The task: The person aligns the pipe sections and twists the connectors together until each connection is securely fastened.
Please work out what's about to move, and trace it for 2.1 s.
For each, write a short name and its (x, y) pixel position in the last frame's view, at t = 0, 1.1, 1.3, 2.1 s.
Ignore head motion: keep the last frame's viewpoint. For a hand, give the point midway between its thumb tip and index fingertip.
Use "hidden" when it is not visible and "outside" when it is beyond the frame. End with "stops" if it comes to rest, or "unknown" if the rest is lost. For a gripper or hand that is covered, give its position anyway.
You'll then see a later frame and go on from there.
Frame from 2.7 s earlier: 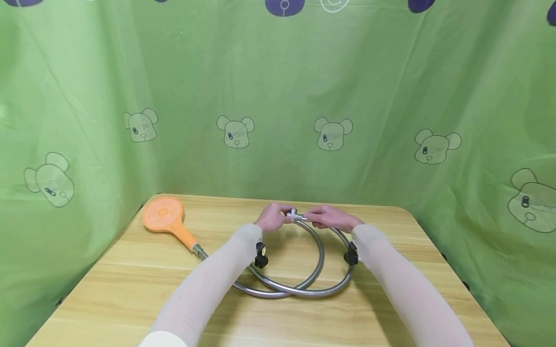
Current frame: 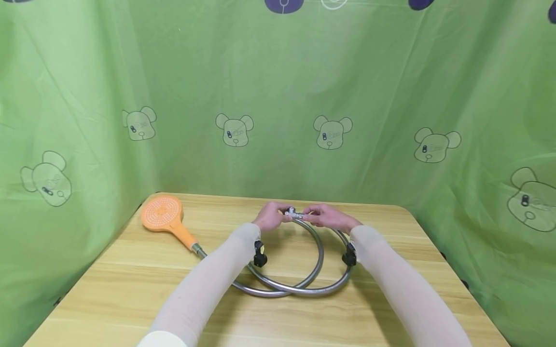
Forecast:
small chrome valve connector: (290, 213) (292, 213) (292, 213) (302, 206)

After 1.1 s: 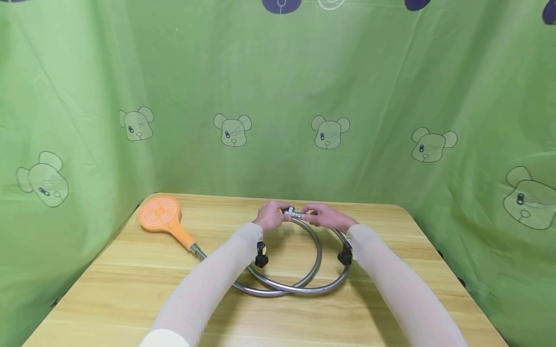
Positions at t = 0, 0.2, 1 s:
small chrome valve connector: (290, 213) (291, 213) (300, 206)

